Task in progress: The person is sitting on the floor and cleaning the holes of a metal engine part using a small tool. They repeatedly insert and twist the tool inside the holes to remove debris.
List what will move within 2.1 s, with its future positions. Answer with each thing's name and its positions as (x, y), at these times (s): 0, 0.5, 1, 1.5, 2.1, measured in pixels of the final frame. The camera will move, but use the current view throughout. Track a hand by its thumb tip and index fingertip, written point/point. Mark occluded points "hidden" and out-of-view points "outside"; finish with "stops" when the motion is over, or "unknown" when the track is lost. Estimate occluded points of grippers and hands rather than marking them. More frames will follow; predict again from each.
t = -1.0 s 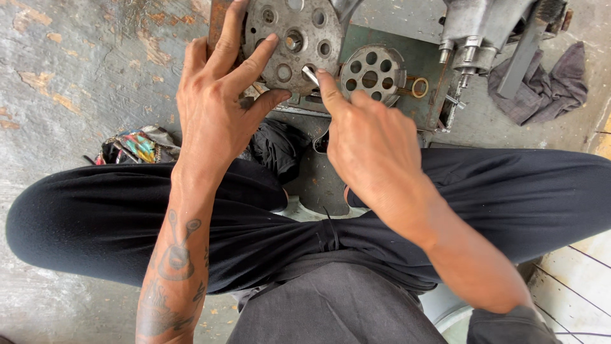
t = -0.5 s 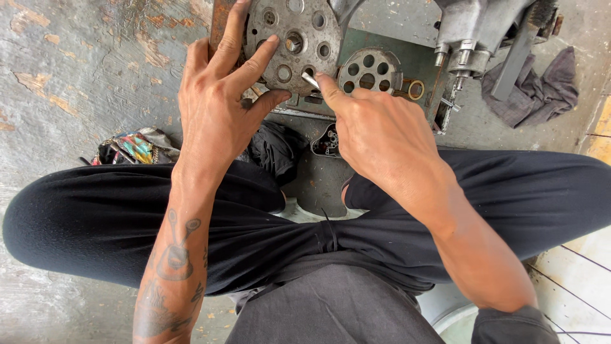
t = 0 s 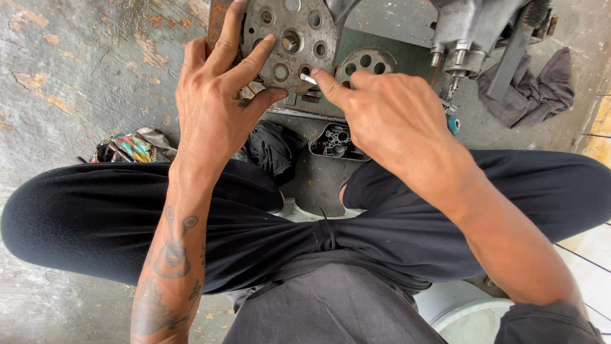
small metal file with blue handle: (313, 81) (341, 78) (346, 74) (346, 57) (348, 63)
left hand: (286, 88)/(273, 36) (284, 91)/(274, 36) (293, 96)/(269, 4) (311, 103)/(278, 15) (299, 99)/outside
right hand: (364, 103)/(319, 70) (344, 96)/(331, 51) (335, 85)/(334, 49) (336, 65)/(345, 23) (330, 70)/(338, 31)

